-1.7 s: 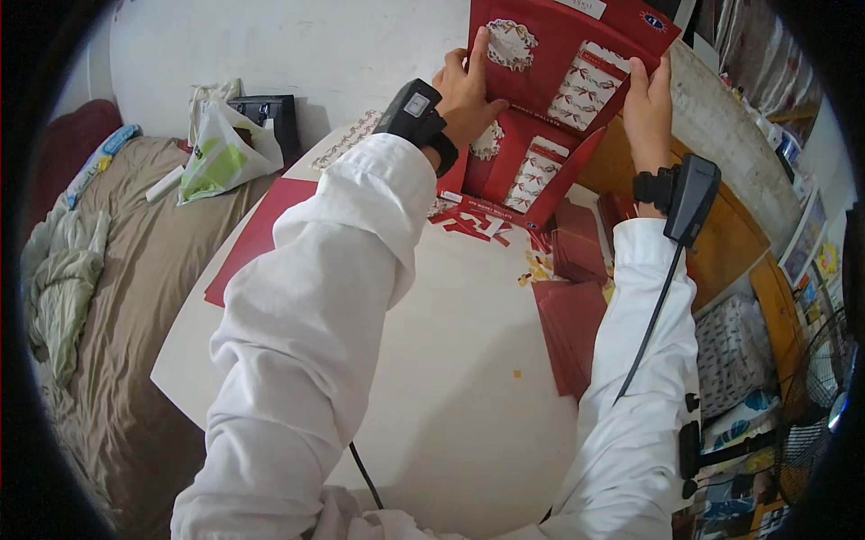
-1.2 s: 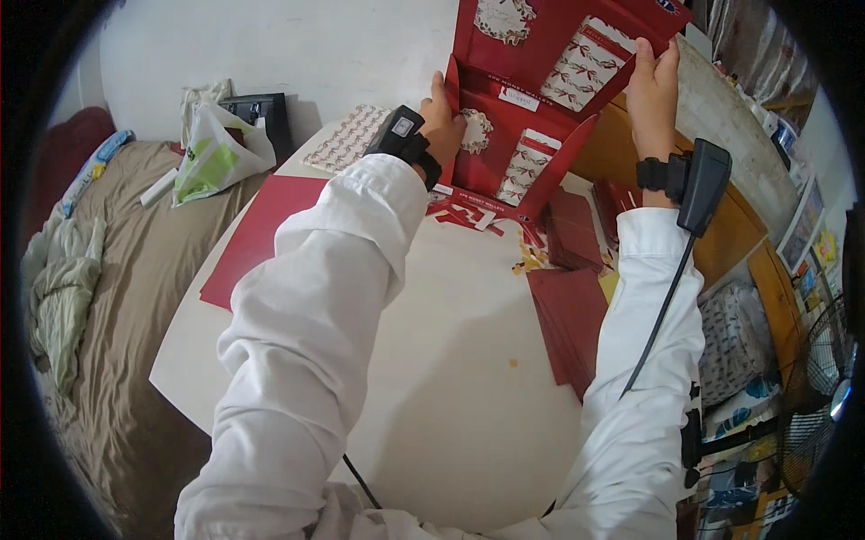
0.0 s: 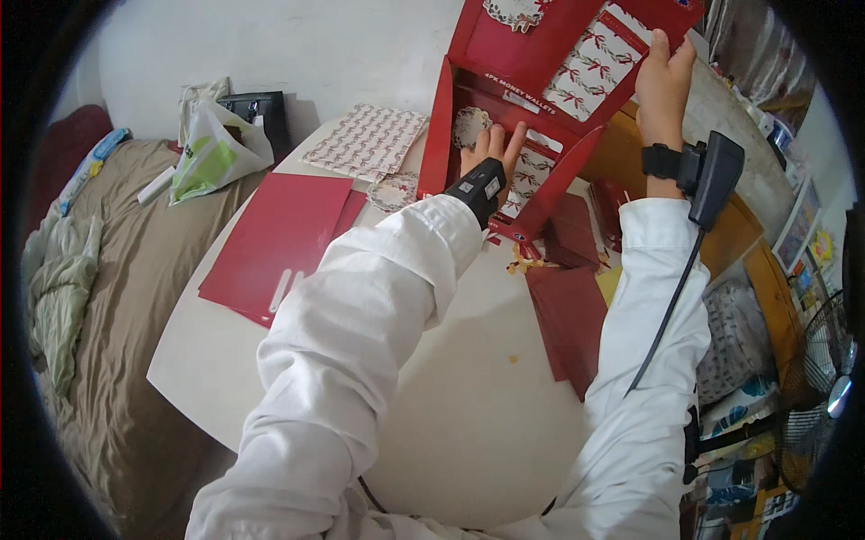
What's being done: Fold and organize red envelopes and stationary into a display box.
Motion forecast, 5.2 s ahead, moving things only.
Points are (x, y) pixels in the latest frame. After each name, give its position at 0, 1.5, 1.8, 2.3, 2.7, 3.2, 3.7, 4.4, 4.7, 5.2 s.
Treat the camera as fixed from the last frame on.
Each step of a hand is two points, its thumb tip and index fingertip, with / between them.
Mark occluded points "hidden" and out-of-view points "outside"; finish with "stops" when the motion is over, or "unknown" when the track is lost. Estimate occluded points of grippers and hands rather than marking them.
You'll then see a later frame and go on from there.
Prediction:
red money wallet pack with wreath and bow designs: (562, 32) (510, 156) (504, 155) (514, 131) (518, 141) (514, 140) stops
red cardboard display box: (511, 146) (512, 147) (508, 144) (517, 124) (521, 131) (515, 129) stops
left hand: (501, 173)/(519, 122) (450, 158)/(420, 114) (441, 176)/(425, 143) (450, 157)/(444, 142) (453, 169)/(460, 139) (489, 229)/(490, 210) (484, 239)/(480, 225) (497, 194)/(496, 179) (473, 199)/(483, 164) (421, 269)/(436, 237)
right hand: (658, 25)/(663, 20) (558, 179)/(591, 166) (525, 219)/(549, 205) (543, 179)/(558, 162) (544, 186)/(556, 160) (538, 230)/(537, 227) (549, 229)/(552, 217) (539, 218)/(540, 217) (522, 225)/(521, 225) (526, 224)/(525, 218)

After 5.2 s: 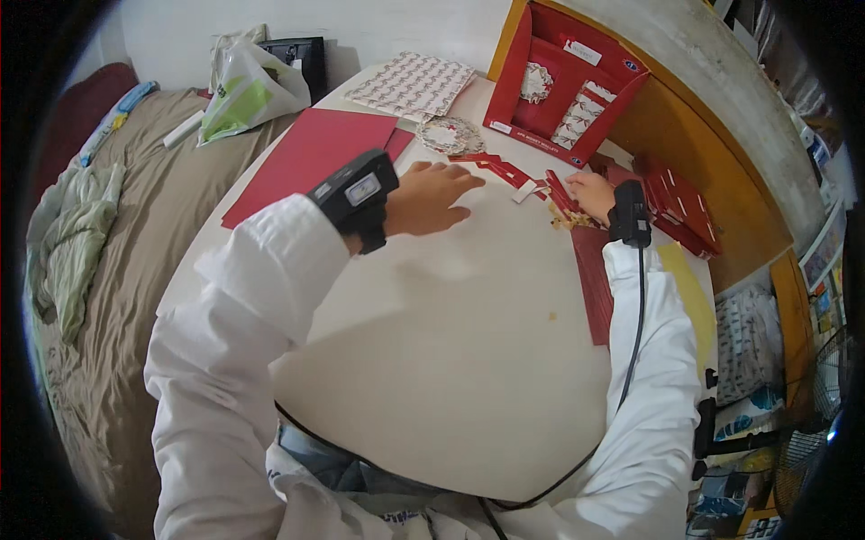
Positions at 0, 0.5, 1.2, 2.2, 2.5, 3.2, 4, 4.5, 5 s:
loose stack of red envelopes: (591, 283) (591, 283) (591, 283) (603, 300) (605, 307) (613, 325) (610, 317) stops
left hand: (461, 214)/(479, 183) (438, 260)/(457, 216) (446, 253)/(442, 238) (455, 253)/(450, 237) stops
right hand: (568, 186)/(566, 179) (593, 178)/(587, 170) (576, 189)/(573, 187) (578, 241)/(597, 214) (583, 260)/(604, 237) (597, 266)/(610, 234) (590, 261)/(602, 250) (592, 246)/(594, 243) (599, 225)/(602, 225)

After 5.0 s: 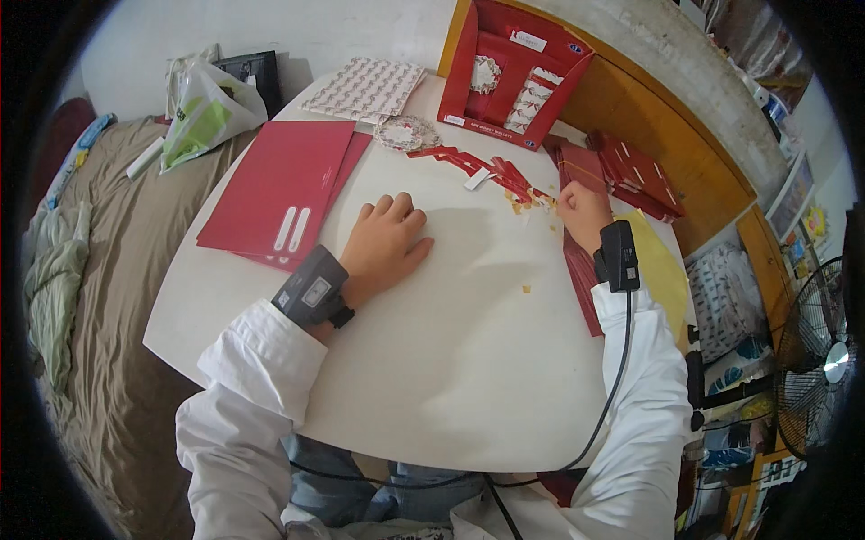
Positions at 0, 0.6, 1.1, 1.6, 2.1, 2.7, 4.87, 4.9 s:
loose stack of red envelopes: (580, 281) (580, 281) (580, 281) (580, 281) (624, 305) (631, 309) (677, 340) (678, 340)
yellow rubber band: (554, 201) (558, 175) (549, 178) (540, 182) stops
left hand: (424, 244)/(416, 228) (423, 242)/(415, 227) (422, 246)/(417, 227) (423, 243)/(419, 227) (518, 285)/(513, 266) (572, 307)/(563, 281) (574, 192)/(564, 180) (574, 192)/(563, 174)
right hand: (560, 202)/(562, 202) (565, 169)/(567, 167) (552, 178)/(551, 147) (622, 264)/(632, 260) (599, 284)/(635, 258) (595, 270)/(612, 264) (632, 271)/(641, 234) (633, 271)/(641, 234)

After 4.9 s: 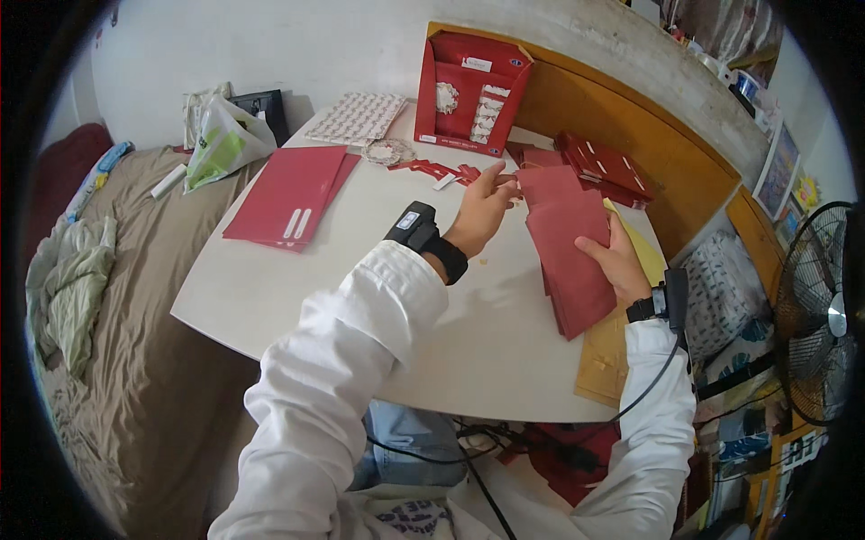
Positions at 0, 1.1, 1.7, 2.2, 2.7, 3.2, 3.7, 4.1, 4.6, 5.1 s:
loose stack of red envelopes: (568, 248) (585, 238) (580, 205) (644, 224) (663, 220) (661, 219) (658, 223) (637, 225) (618, 219) (569, 211)
left hand: (513, 177)/(509, 167) (497, 187)/(497, 185) (558, 187)/(571, 191) (586, 235)/(584, 217) (545, 265)/(541, 250) (558, 260)/(559, 240) (542, 240)/(539, 218) (553, 248)/(548, 229) (511, 213)/(507, 199) (516, 193)/(513, 193)
right hand: (578, 238)/(586, 207) (594, 228)/(602, 203) (593, 205)/(600, 182) (654, 227)/(660, 200) (674, 226)/(692, 207) (672, 227)/(686, 210) (669, 230)/(683, 212) (646, 230)/(658, 216) (627, 223)/(637, 210) (575, 217)/(591, 202)

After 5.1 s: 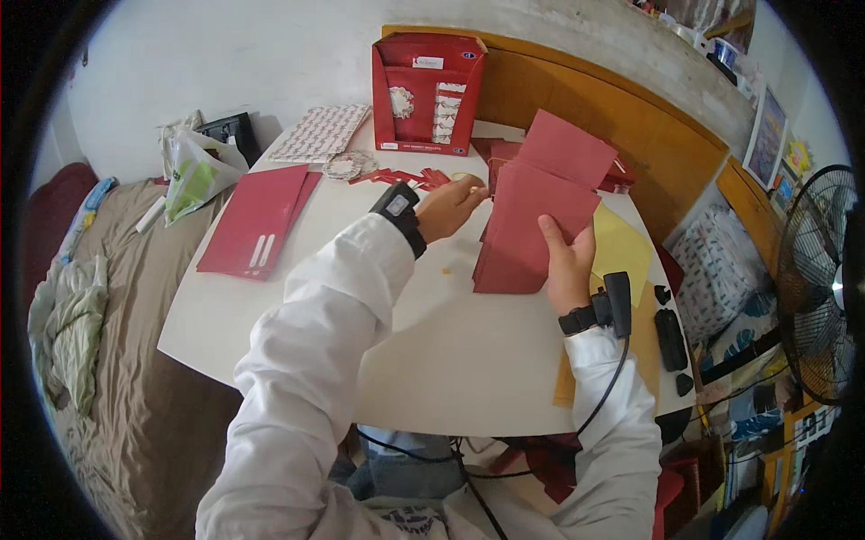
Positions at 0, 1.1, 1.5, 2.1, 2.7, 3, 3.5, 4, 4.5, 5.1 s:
loose stack of red envelopes: (541, 207) (523, 242) (538, 233) (534, 255) (523, 261) (514, 262) (506, 266) (494, 262) stops
left hand: (482, 194)/(481, 194) (469, 197)/(465, 183) (457, 193)/(460, 186) (454, 194)/(456, 187) (455, 192)/(454, 191) (496, 271)/(493, 265) (459, 235)/(465, 221) (453, 291)/(452, 284) (440, 220)/(457, 206) (452, 207)/(447, 196)
right hand: (542, 215)/(562, 196) (534, 268)/(539, 245) (558, 241)/(564, 224) (544, 261)/(545, 247) (540, 263)/(561, 238) (526, 251)/(542, 219) (526, 248)/(531, 225) (490, 243)/(491, 242) (487, 209)/(480, 198) (478, 208)/(476, 191)

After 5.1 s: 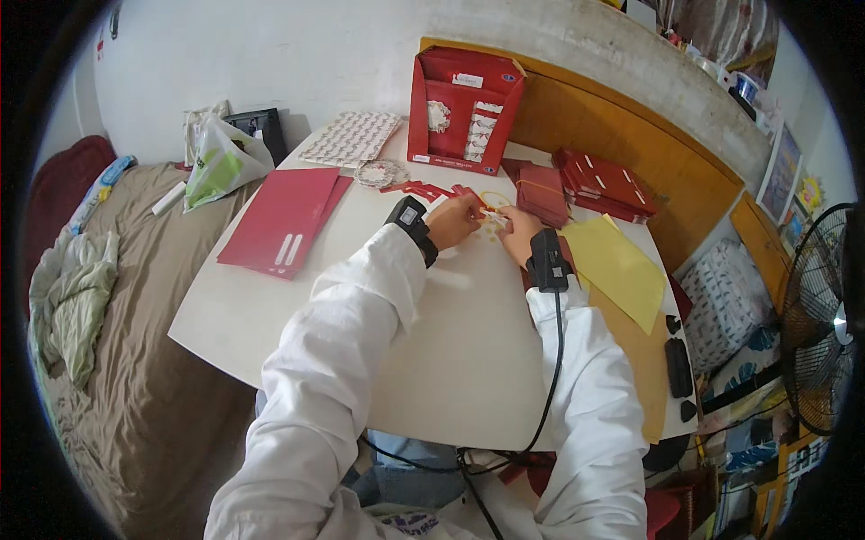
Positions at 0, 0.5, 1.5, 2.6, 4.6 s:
left hand: (477, 225)/(473, 214) (483, 229)/(472, 220) (480, 219)/(478, 217) (422, 226)/(418, 226) (299, 278)/(302, 260)
right hand: (502, 228)/(501, 212) (509, 225)/(502, 194) (502, 220)/(498, 205) (487, 219)/(485, 220) (435, 307)/(434, 301)

